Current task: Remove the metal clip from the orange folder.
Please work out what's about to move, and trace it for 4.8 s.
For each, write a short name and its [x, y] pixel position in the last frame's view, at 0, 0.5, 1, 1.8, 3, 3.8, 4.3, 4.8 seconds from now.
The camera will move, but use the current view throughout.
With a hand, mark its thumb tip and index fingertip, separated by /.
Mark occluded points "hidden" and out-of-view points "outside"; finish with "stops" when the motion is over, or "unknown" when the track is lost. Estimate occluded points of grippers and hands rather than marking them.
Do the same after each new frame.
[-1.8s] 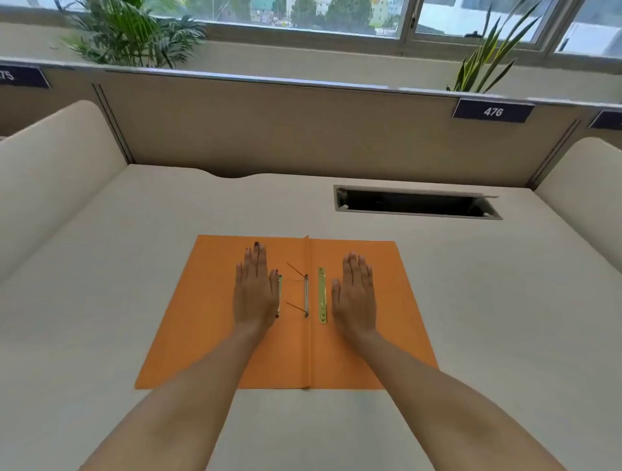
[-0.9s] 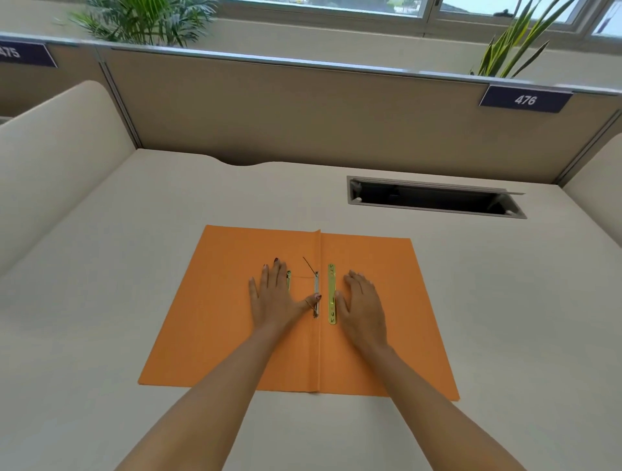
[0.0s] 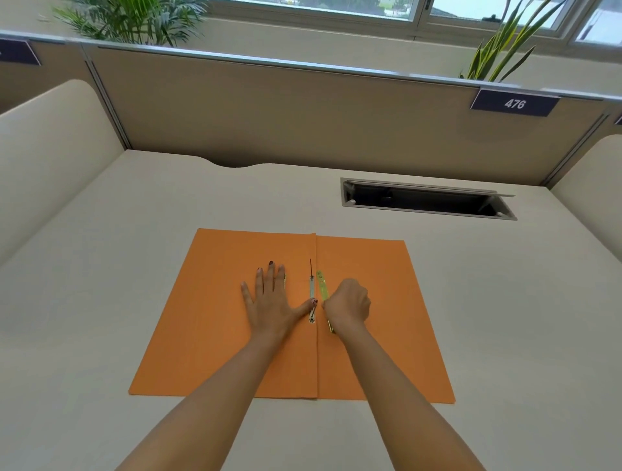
gold metal clip bar: [326, 301] [326, 303] [330, 299] [336, 289] [327, 290] [323, 295] [312, 289] [320, 294]
left hand: [315, 297]/[278, 263] [313, 297]/[277, 263] [313, 297]/[278, 263] [307, 270]/[316, 266] [312, 273]/[319, 268] [309, 273]/[318, 271] [300, 280]/[300, 272] [300, 309]/[308, 300]
right hand: [336, 302]/[338, 298] [317, 297]/[319, 268] [323, 284]/[329, 265] [325, 267]/[323, 268] [322, 279]/[317, 268] [322, 286]/[316, 269] [317, 286]/[320, 279] [327, 303]/[328, 300]

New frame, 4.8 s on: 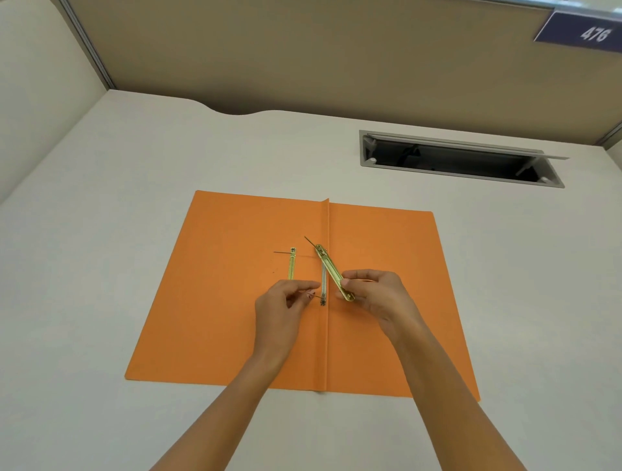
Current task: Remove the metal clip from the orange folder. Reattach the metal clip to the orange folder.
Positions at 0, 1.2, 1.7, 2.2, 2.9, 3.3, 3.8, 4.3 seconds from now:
gold metal clip bar: [333, 272] [324, 265] [320, 273] [323, 279] stops
left hand: [311, 290]/[321, 282] [326, 288]/[336, 289] [309, 277]/[316, 265] [327, 286]/[323, 259] [332, 290]/[328, 266] [331, 289]/[326, 259] stops
right hand: [342, 285]/[343, 280] [333, 281]/[334, 281] [322, 292]/[329, 288] [332, 295]/[336, 288] [322, 253]/[322, 249] [333, 252]/[332, 250] [331, 247]/[331, 245] [327, 244]/[327, 243]

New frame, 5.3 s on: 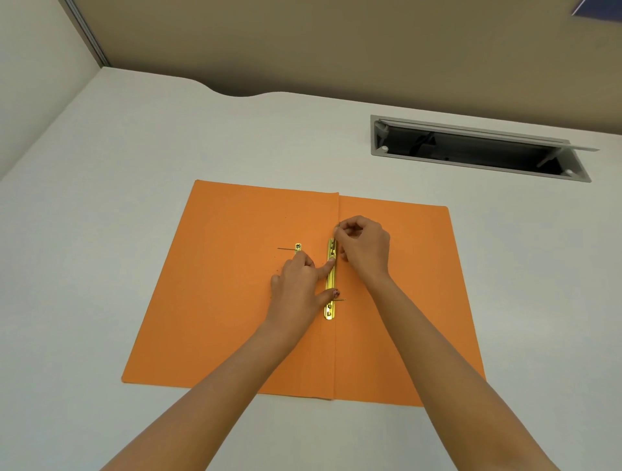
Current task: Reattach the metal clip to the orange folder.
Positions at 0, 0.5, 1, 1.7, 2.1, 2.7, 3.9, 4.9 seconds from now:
left hand: [337, 289]/[333, 254] [338, 290]/[333, 256] [335, 285]/[329, 282] [340, 290]/[332, 259] stops
right hand: [339, 231]/[337, 231] [331, 229]/[331, 226] [330, 250]/[329, 268] [344, 306]/[336, 301] [340, 303]/[330, 302] [343, 317]/[330, 297] [343, 336]/[339, 333] [354, 327]/[344, 331]

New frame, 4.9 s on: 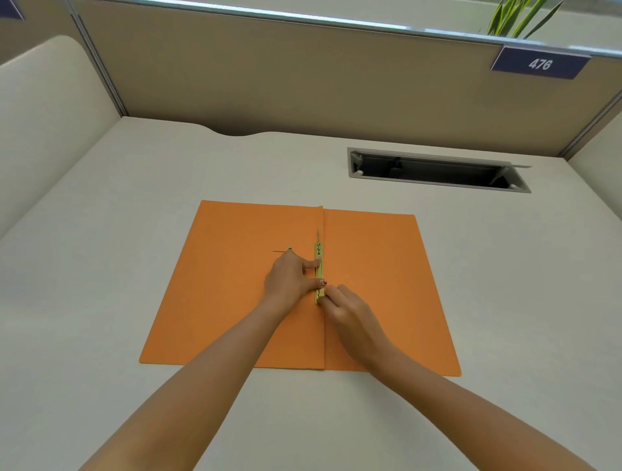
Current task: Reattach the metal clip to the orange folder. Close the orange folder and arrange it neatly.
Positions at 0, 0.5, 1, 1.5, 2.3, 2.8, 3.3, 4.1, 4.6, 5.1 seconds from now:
orange folder: [310, 283] [310, 283] [310, 283] [310, 283] [310, 283] [308, 287] [339, 282] [389, 274] [373, 287] [364, 290]
left hand: [327, 282]/[319, 260] [327, 282]/[318, 259] [326, 281]/[317, 259] [305, 262]/[309, 259] [195, 262]/[161, 252] [165, 230]/[187, 242] [286, 235]/[293, 219] [361, 296]/[361, 264] [343, 303]/[330, 274] [315, 287]/[304, 279]
right hand: [339, 309]/[331, 312] [331, 321]/[327, 315] [322, 331]/[320, 323] [323, 295]/[320, 272] [310, 295]/[314, 264] [312, 297]/[314, 265] [361, 265]/[353, 267] [448, 255]/[453, 242] [415, 300]/[442, 299] [409, 294]/[439, 287]

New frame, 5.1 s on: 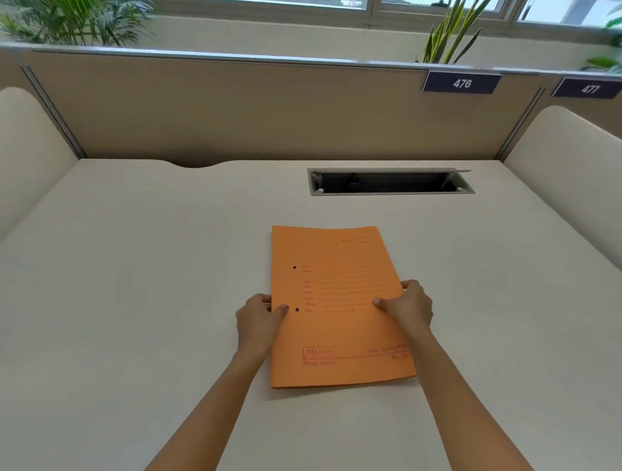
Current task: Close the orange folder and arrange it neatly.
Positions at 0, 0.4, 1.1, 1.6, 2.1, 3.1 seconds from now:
orange folder: [336, 301] [304, 259] [267, 191] [265, 201] [263, 197] [266, 192]
left hand: [284, 303]/[274, 297] [252, 262]/[240, 256] [224, 192]/[215, 192] [223, 193]/[215, 194] [236, 229]/[219, 209] [234, 222]/[209, 202]
right hand: [374, 298]/[401, 288] [354, 252]/[364, 236] [306, 189]/[314, 177] [303, 193]/[306, 191] [291, 221]/[305, 199] [300, 218]/[309, 201]

